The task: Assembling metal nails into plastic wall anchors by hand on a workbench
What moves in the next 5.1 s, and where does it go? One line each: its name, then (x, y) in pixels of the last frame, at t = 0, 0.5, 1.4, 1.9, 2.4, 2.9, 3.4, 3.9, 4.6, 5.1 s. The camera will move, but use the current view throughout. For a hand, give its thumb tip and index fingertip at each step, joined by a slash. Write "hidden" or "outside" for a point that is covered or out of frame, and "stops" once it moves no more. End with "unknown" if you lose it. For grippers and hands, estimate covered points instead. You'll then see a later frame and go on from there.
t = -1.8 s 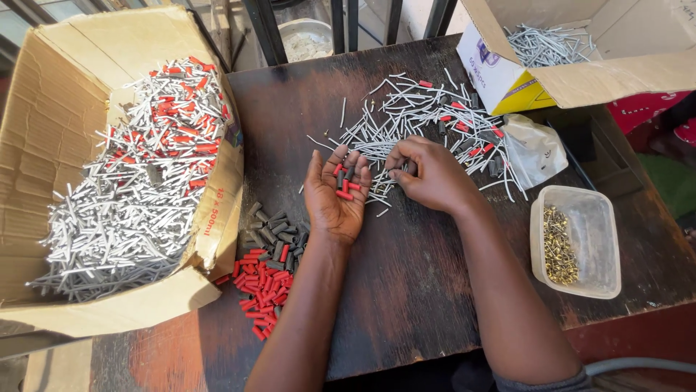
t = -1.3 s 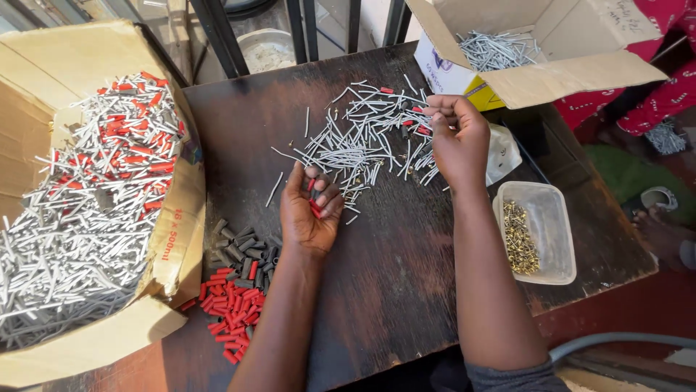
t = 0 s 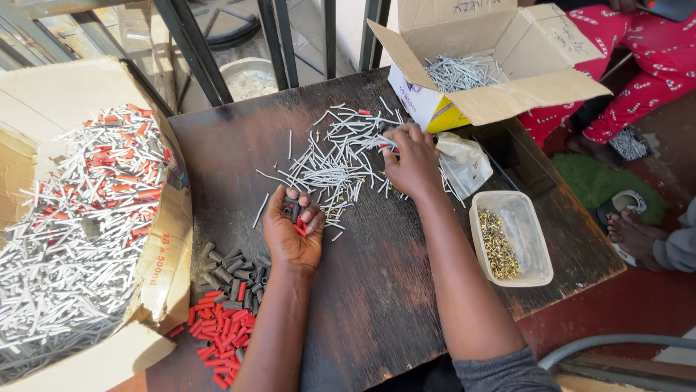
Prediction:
handful of red and grey plastic anchors: (297, 217) (296, 215) (311, 208) (322, 216) (321, 215) (308, 214) stops
grey plastic anchor: hidden hidden (372, 152) (333, 174) (329, 183) (312, 180) stops
left hand: (282, 186)/(295, 192) (282, 184)/(293, 192) (295, 183)/(316, 168) (322, 181)/(334, 174) (321, 181)/(336, 181) (308, 181)/(314, 171) (307, 175)/(321, 175) (313, 181)/(321, 172) stops
right hand: (386, 154)/(387, 138) (397, 160)/(388, 145) (363, 159)/(359, 148) (330, 183)/(335, 170) (326, 186)/(327, 175) (365, 193)/(359, 185) (358, 192)/(358, 186) (341, 170)/(339, 167) (335, 168)/(331, 170) (335, 164)/(330, 166)

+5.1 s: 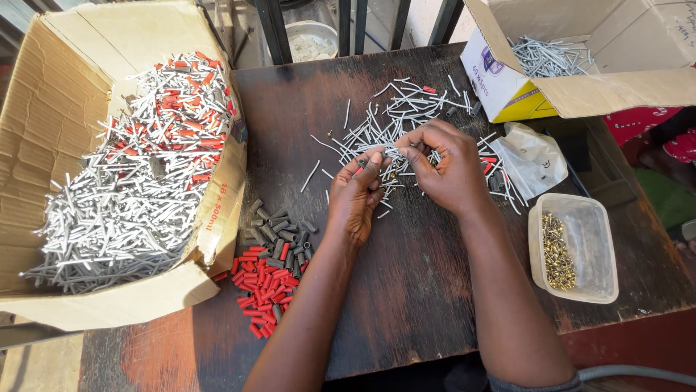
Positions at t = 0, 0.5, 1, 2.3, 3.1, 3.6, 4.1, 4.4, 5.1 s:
grey plastic anchor: (370, 161) (373, 162) (378, 152) (384, 148) (381, 151) (376, 150) (377, 150) (374, 153) (362, 152)
left hand: (380, 157)/(384, 152) (384, 155)/(388, 154) (373, 152)/(382, 149) (381, 154)/(386, 148) (375, 152)/(382, 158) (370, 150)/(382, 157) (371, 150)/(382, 158) (367, 150)/(381, 152) (356, 150)/(369, 157)
right hand: (404, 143)/(400, 145) (403, 148)/(400, 151) (393, 147)/(392, 140) (408, 135)/(415, 133) (403, 140)/(407, 140) (406, 140)/(411, 140) (396, 146)/(403, 148) (381, 152)/(387, 158) (362, 159)/(365, 172)

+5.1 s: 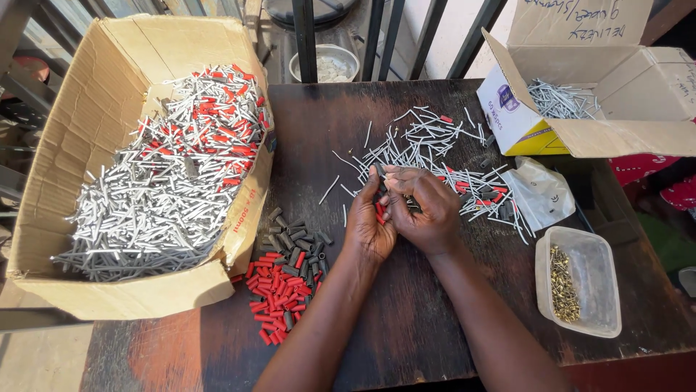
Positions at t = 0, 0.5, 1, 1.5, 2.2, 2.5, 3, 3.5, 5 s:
handful of red and grey plastic anchors: (381, 210) (382, 207) (383, 203) (381, 204) (378, 205) (377, 206) hidden hidden (260, 330)
metal nail: (403, 169) (400, 169) (405, 164) (403, 164) (390, 168) (388, 169) (391, 169) hidden hidden
left hand: (375, 169)/(387, 176) (391, 169)/(391, 161) (392, 170)/(395, 163) (389, 166)/(390, 164) (379, 168)/(382, 168) (378, 167)/(381, 168) (383, 169)/(384, 170) (416, 187)/(413, 187) (278, 296)/(282, 296)
right hand: (387, 178)/(389, 190) (408, 166)/(417, 168) (411, 163)/(420, 163) (415, 162)/(422, 162) (398, 171)/(408, 174) (395, 173)/(405, 176) (395, 171)/(405, 172) (412, 174)/(406, 177) (273, 310)/(262, 293)

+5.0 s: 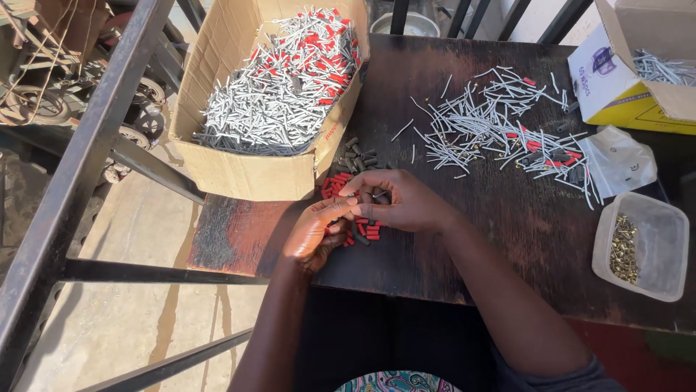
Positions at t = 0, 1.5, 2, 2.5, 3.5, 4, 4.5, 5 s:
left hand: (355, 200)/(356, 204) (247, 223)/(259, 212) (319, 212)/(340, 217) (396, 211)/(368, 162) (392, 216)/(369, 164) (525, 162)/(534, 135) (499, 157)/(509, 137) (514, 154)/(521, 169)
right hand: (352, 205)/(344, 193) (444, 208)/(440, 204) (440, 209)/(436, 204) (569, 195)/(509, 174) outside (557, 174)/(561, 156) (576, 159)/(575, 152) (521, 173)/(524, 158)

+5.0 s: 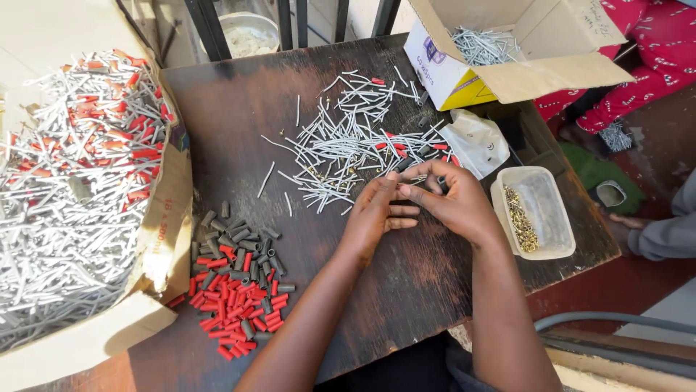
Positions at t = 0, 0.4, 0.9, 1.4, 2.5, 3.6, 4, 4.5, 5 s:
handful of red and grey plastic anchors: hidden hidden (367, 182) (363, 186) (348, 181) (352, 187) (350, 189) (334, 185) (351, 192)
small bunch of grey plastic anchors: (433, 183) (439, 151) (418, 163) (410, 168) (408, 192) hidden hidden hidden hidden
left hand: (393, 174)/(404, 183) (376, 180)/(381, 172) (366, 177)/(375, 158) (339, 164)/(371, 154) (329, 162)/(354, 148) (332, 164)/(363, 147) (338, 166)/(359, 148) (315, 163)/(334, 153) (347, 166)/(362, 161)
right hand: (406, 192)/(403, 175) (430, 163)/(424, 154) (409, 174)/(405, 161) (407, 179)/(405, 166) (395, 203)/(393, 197) (407, 147)/(405, 140) (410, 131)/(403, 120) (393, 136)/(393, 127) (389, 150)/(385, 148)

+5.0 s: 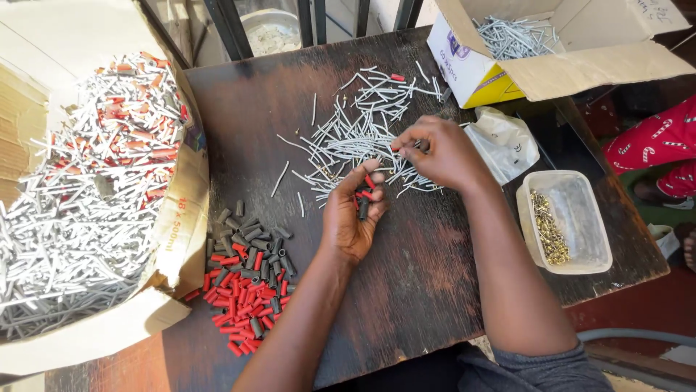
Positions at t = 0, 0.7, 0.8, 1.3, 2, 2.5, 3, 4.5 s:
handful of red and grey plastic anchors: (365, 195) (359, 189) (357, 190) (350, 192) (355, 187) (355, 190) (373, 196) (371, 189)
left hand: (361, 169)/(377, 163) (334, 162)/(365, 147) (337, 164)/(364, 147) (334, 166)/(353, 162) (347, 166)/(362, 148) (345, 166)/(363, 150) (363, 168)/(388, 156) (337, 160)/(378, 147)
right hand: (405, 153)/(400, 150) (381, 159)/(379, 151) (392, 136)/(389, 128) (402, 89)/(399, 88) (454, 168)/(456, 146) (450, 172)/(452, 154) (466, 173)/(466, 158) (408, 247)/(400, 244)

